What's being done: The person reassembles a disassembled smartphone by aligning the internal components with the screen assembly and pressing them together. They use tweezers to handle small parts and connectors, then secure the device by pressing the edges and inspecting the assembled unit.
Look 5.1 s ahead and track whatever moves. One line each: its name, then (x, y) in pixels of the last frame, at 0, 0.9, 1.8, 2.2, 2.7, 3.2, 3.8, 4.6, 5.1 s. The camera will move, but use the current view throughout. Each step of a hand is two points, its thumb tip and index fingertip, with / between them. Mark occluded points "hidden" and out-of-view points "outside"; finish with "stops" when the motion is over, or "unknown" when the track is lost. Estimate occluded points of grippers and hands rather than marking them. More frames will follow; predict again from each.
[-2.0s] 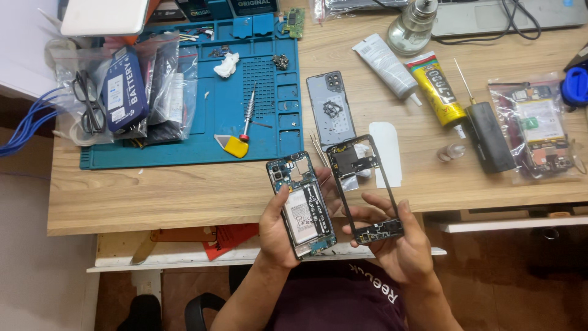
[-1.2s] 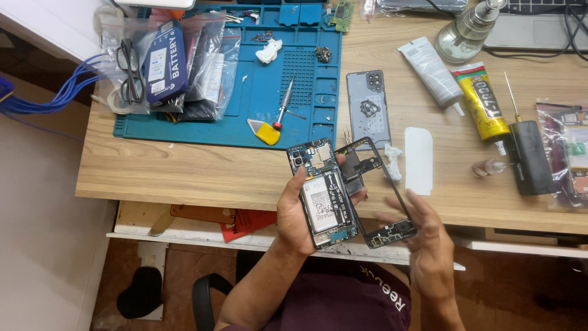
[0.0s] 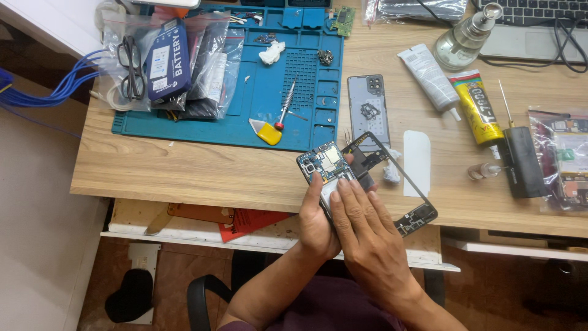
smartphone body with screen and exposed battery: (334, 187) (373, 187) (375, 209) (388, 209) (394, 218) (400, 224) (408, 225) (422, 219) (390, 232)
black phone midframe: (388, 187) (374, 183) (379, 180) (351, 185) (313, 199) (326, 202) (334, 196) (339, 194) (342, 193)
left hand: (316, 179)/(349, 166) (308, 179)/(342, 157) (344, 191)/(351, 157) (318, 195)/(320, 165) (279, 223)/(277, 189) (303, 227)/(288, 189) (291, 229)/(288, 192) (359, 229)/(368, 227) (347, 215)/(351, 184)
right hand: (345, 227)/(333, 199) (395, 231)/(388, 196) (410, 248)/(382, 216) (410, 245)/(398, 211) (407, 246)/(395, 211) (413, 252)/(400, 219) (422, 252)/(410, 217) (430, 249)/(424, 215) (403, 254)/(385, 224)

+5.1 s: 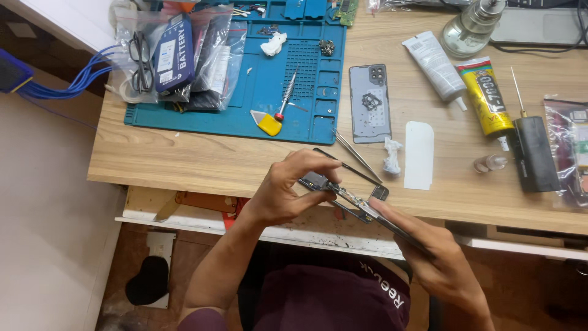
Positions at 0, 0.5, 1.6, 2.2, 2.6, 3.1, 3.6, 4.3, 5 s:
smartphone body with screen and exposed battery: (380, 219) (356, 206) (338, 189) (339, 178) (345, 172) (398, 163) (388, 172) (375, 178) (341, 170)
left hand: (338, 202)/(340, 170) (314, 200)/(312, 168) (310, 176)/(297, 155) (316, 171)/(303, 155) (319, 161)/(308, 138) (362, 62)/(362, 69) (353, 119)/(348, 92) (358, 167)/(361, 150) (323, 157)/(323, 167)
right hand: (395, 242)/(377, 211) (371, 235)/(362, 205) (336, 214)/(349, 192) (344, 205)/(352, 190) (344, 204)/(357, 178) (413, 192)/(402, 176) (405, 196)/(386, 181) (388, 198)/(378, 185) (371, 193)/(360, 181)

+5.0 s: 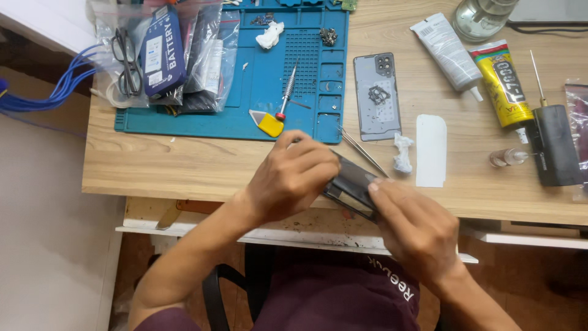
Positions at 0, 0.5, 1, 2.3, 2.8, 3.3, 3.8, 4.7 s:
left hand: (331, 170)/(331, 180) (318, 176)/(319, 186) (321, 172)/(320, 181) (332, 177)/(328, 178) (324, 182)/(326, 181) (320, 185)/(323, 181) (318, 185)/(323, 182) (323, 195)/(327, 183)
right hand: (384, 206)/(372, 193) (361, 199)/(352, 193) (363, 194)/(353, 188) (352, 200)/(353, 185) (353, 202)/(352, 187) (351, 205)/(350, 189) (351, 207)/(351, 189) (373, 217)/(363, 200)

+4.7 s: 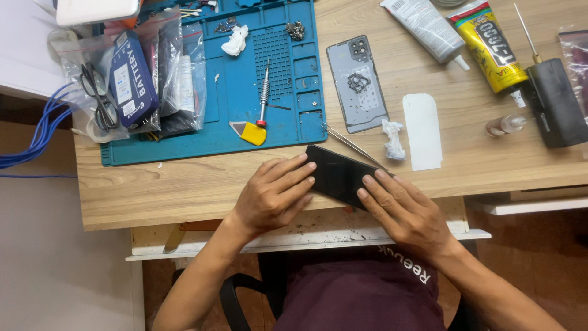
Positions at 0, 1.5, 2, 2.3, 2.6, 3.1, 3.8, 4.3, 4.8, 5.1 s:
smartphone body with screen and exposed battery: (343, 178) (346, 181) (336, 170) (333, 172) (331, 175) (335, 184) (328, 189) (340, 176) (342, 181) (354, 192)
black phone midframe: hidden hidden hidden hidden hidden hidden (328, 188) (341, 176) (343, 181) (354, 192)
left hand: (316, 198)/(318, 185) (321, 181)/(335, 171) (311, 179)/(303, 154) (306, 167)/(307, 151) (306, 171)/(306, 154) (302, 178)/(302, 155) (309, 166)/(318, 136) (298, 177)/(322, 169) (309, 175)/(322, 182) (318, 181)/(333, 178)
right hand: (372, 211)/(358, 196) (374, 210)/(361, 199) (362, 207)/(350, 191) (353, 212)/(340, 195) (356, 221)/(339, 202) (369, 220)/(394, 175) (369, 255)/(354, 242) (359, 233)/(348, 220) (355, 236)/(345, 225) (399, 204)/(395, 185)

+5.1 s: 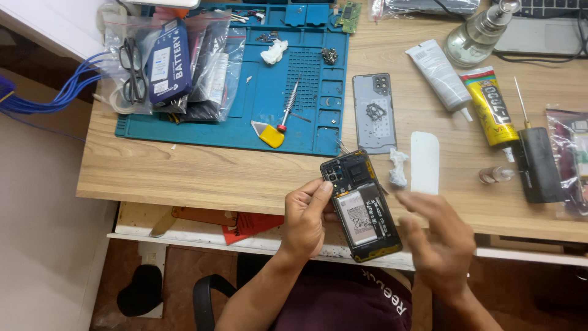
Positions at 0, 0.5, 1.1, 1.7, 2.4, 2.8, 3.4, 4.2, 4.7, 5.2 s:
smartphone body with screen and exposed battery: (361, 206) (379, 235) (385, 250) (373, 229) (370, 212) (366, 203) (361, 192) (348, 173) (342, 162) (344, 162)
black phone midframe: (361, 206) (379, 235) (385, 250) (373, 229) (370, 212) (366, 203) (361, 192) (348, 173) (342, 162) (344, 162)
left hand: (331, 189)/(345, 190) (355, 212)/(366, 207) (372, 221)/(377, 238) (356, 200)/(368, 201) (346, 189)/(358, 187) (341, 183)/(353, 179) (332, 175)/(345, 169) (313, 164)/(326, 157) (303, 165)/(314, 159) (306, 164)/(318, 158)
right hand: (405, 221)/(403, 204) (401, 189)/(392, 199) (375, 201)/(374, 210) (395, 189)/(387, 199) (401, 201)/(393, 215) (396, 205)/(389, 217) (396, 207)/(389, 213) (398, 208)/(379, 214) (367, 217)/(366, 211) (370, 222)/(367, 215)

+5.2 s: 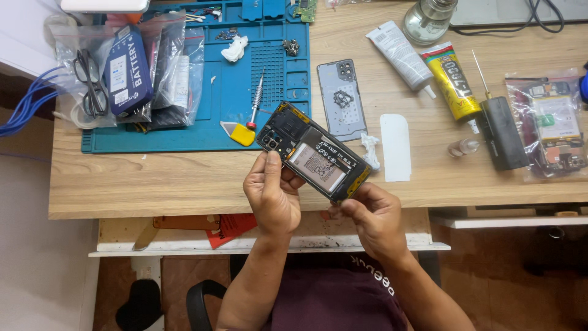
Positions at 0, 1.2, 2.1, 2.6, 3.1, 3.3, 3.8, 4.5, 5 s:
smartphone body with screen and exposed battery: (313, 153) (324, 163) (329, 155) (328, 158) (329, 155) (333, 157) (342, 166) (349, 179) (343, 181)
black phone midframe: (313, 153) (324, 163) (329, 155) (328, 158) (329, 155) (333, 157) (342, 166) (349, 179) (343, 181)
left hand: (274, 159)/(286, 151) (294, 149)/(306, 132) (311, 147)/(316, 137) (318, 146)/(318, 139) (328, 151)/(326, 146) (329, 152)/(329, 145) (344, 170)/(325, 142) (329, 179)/(333, 164) (350, 194)/(342, 152)
right hand: (345, 208)/(342, 202) (344, 208)/(364, 182) (342, 175)/(351, 159) (335, 181)/(353, 157) (344, 166)/(347, 157) (328, 164)/(346, 139) (349, 185)/(363, 151) (363, 190)/(363, 182) (361, 196)/(357, 188)

